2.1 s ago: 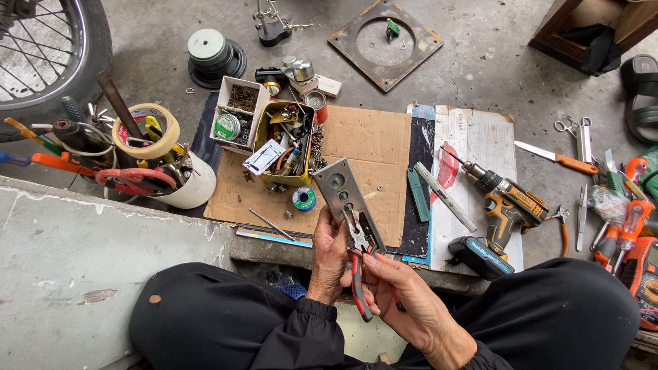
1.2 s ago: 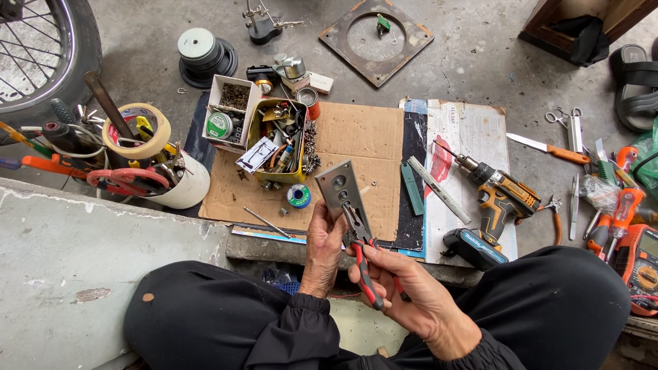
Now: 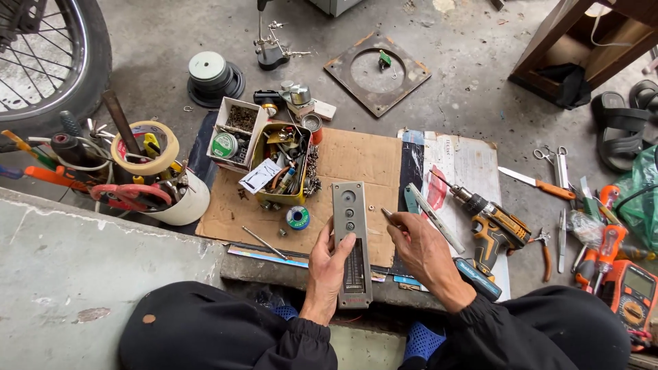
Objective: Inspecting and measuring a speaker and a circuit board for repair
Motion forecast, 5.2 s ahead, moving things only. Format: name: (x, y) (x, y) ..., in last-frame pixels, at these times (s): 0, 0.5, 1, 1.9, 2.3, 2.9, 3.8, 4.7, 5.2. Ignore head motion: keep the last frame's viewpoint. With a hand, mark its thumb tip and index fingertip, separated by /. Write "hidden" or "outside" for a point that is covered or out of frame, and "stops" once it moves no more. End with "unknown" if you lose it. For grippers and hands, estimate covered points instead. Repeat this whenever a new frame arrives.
grey metal faceplate: (352, 245) (365, 240) (363, 218) hidden hidden (380, 208) (330, 243) (350, 249) (354, 249)
circuit board with black display panel: (354, 262) (367, 264) (351, 227) hidden hidden (382, 237) (337, 258) (359, 266) (363, 267)
red and black long-nose pliers: (394, 220) (413, 227) stops
metal tweezers: (561, 241) (561, 241) (561, 241) (561, 241) (561, 241) (504, 238) (406, 232) (399, 243) (405, 243)
left hand: (350, 238)/(343, 217) (360, 243)/(352, 216) (365, 246)/(352, 216) unknown
right hand: (392, 229)/(392, 223) (368, 237)/(372, 225) (369, 230)/(370, 226) outside (556, 233)/(558, 231) (614, 243)/(624, 228) (385, 238)/(390, 226) (366, 247)/(368, 234) (369, 245)/(373, 233)

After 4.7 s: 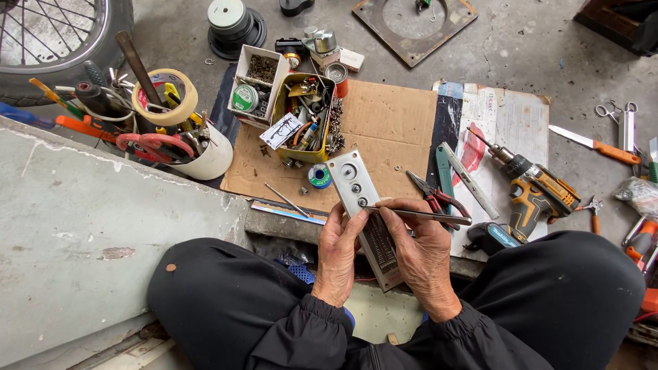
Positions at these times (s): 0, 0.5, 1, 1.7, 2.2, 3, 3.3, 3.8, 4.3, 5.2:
right hand: (383, 218)/(386, 205) (387, 216)/(392, 203) (385, 214)/(392, 202) (381, 215)/(384, 210) (385, 216)/(389, 212) (380, 212)/(382, 208) (383, 214)/(384, 210) (376, 220)/(376, 215) (381, 213)/(383, 209) (378, 218)/(380, 211)

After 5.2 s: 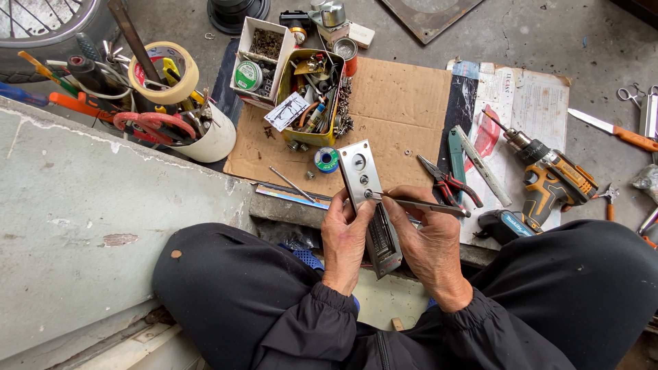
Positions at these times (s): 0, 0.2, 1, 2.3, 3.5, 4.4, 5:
grey metal faceplate: (371, 208) (371, 208) (373, 211) (380, 210) (383, 223) (386, 222) (382, 218)
circuit board with black display panel: (378, 228) (378, 229) (380, 231) (389, 228) (379, 249) (391, 240) (389, 237)
metal tweezers: (419, 203) (419, 204) (420, 203) (428, 191) (454, 279) (441, 189) (428, 196)
left hand: (373, 205)/(359, 185) (374, 206)/(359, 185) (375, 205)/(362, 186) (376, 207)/(370, 185) (387, 215)/(382, 186) (387, 212)/(378, 190) (386, 210)/(375, 187)
right hand: (387, 202)/(389, 195) (386, 202)/(388, 193) (386, 203)/(389, 196) (391, 196)/(393, 179) (424, 238)/(404, 241) (400, 186)/(404, 182) (391, 193)/(395, 189)

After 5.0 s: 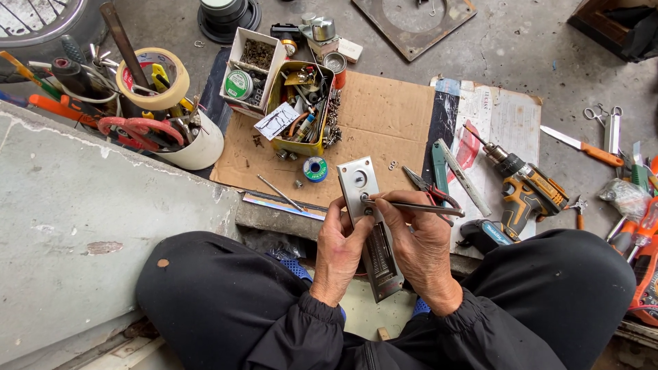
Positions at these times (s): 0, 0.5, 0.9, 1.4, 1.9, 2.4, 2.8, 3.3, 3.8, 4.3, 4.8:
grey metal faceplate: (370, 228) (368, 227) (368, 227) (370, 228) (369, 229) (368, 229) (369, 229) (367, 227) (368, 227) (367, 233) (397, 211)
metal tweezers: (415, 207) (413, 208) (415, 206) (416, 201) (415, 205) (415, 203) (413, 203) (413, 205) (417, 202) (412, 211) (454, 189)
left hand: (374, 220)/(363, 198) (370, 219)/(359, 197) (371, 221)/(360, 197) (373, 222)/(362, 197) (371, 220)/(362, 197) (370, 220)/(360, 197) (370, 221)/(361, 198) (368, 220)/(358, 196) (370, 222)/(360, 198) (370, 226)/(361, 202) (376, 231)/(392, 213)
right hand: (380, 204)/(384, 199) (379, 204)/(382, 202) (381, 203)/(384, 201) (382, 197)/(384, 193) (383, 202)/(386, 200) (385, 201)/(388, 197) (382, 203)/(384, 200) (384, 203)/(386, 199) (384, 202)/(389, 193) (374, 209)/(376, 201) (439, 249)/(439, 237)

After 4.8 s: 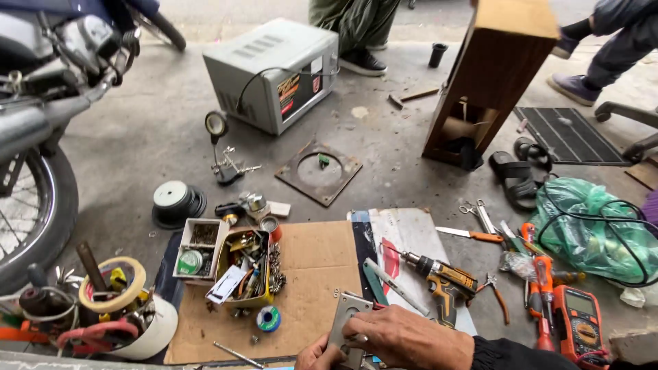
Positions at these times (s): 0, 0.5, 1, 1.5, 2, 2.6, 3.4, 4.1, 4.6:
grey metal faceplate: (350, 329) (321, 349) (326, 332) (315, 337) (296, 327) (294, 326) (289, 356) (297, 340) (318, 246)
circuit board with black display panel: outside outside (334, 357) (327, 353) (320, 347) (319, 350) outside (307, 354) (322, 256)
metal tweezers: (363, 295) (384, 264) (338, 281) (363, 283) (347, 319) (343, 324) (351, 269) (362, 264) (377, 239)
left hand: (335, 356)/(346, 333) (319, 335)/(313, 312) (325, 327)/(308, 302) (310, 333)/(299, 315) (304, 335)/(286, 320) (306, 336)/(283, 323) (281, 347)/(273, 331) (290, 330)/(292, 317) (302, 236)/(311, 218)
right hand: (367, 352)/(361, 340) (368, 284)/(357, 285) (328, 304)/(324, 304) (359, 276)/(354, 280) (319, 324)/(329, 314) (312, 329)/(324, 319) (337, 281)/(343, 277) (356, 276)/(361, 259) (316, 259)/(317, 228)

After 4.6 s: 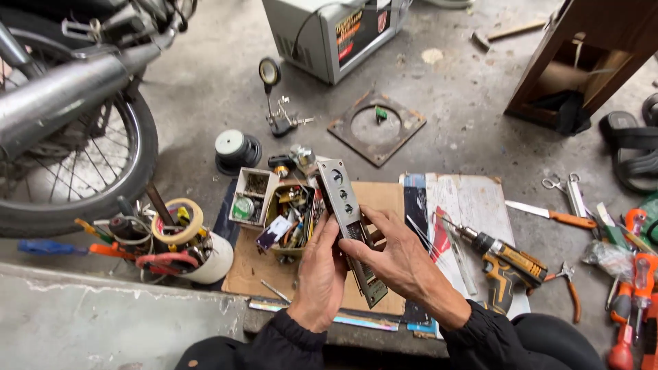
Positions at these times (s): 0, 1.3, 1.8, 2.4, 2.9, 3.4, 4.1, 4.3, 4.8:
grey metal faceplate: (353, 232) (364, 212) (368, 214) (370, 216) (370, 215) (372, 213) (379, 213) (386, 214) (407, 221)
circuit board with black display panel: (356, 244) (352, 209) (354, 212) (356, 212) (354, 210) (353, 215) (338, 221) stops
left hand: (335, 221)/(348, 200) (351, 215)/(356, 201) (351, 215)/(356, 204) (353, 215)/(357, 204) (352, 214)/(355, 203) (351, 215)/(355, 203) (322, 210)/(341, 210) (337, 217)/(346, 205) (341, 211)/(348, 206)
right hand: (348, 247)/(354, 211) (366, 224)/(361, 193) (372, 221)/(363, 196) (374, 221)/(367, 199) (374, 219)/(366, 197) (377, 214)/(365, 200) (389, 211)/(367, 207) (400, 203)/(372, 207) (425, 210)/(393, 215)

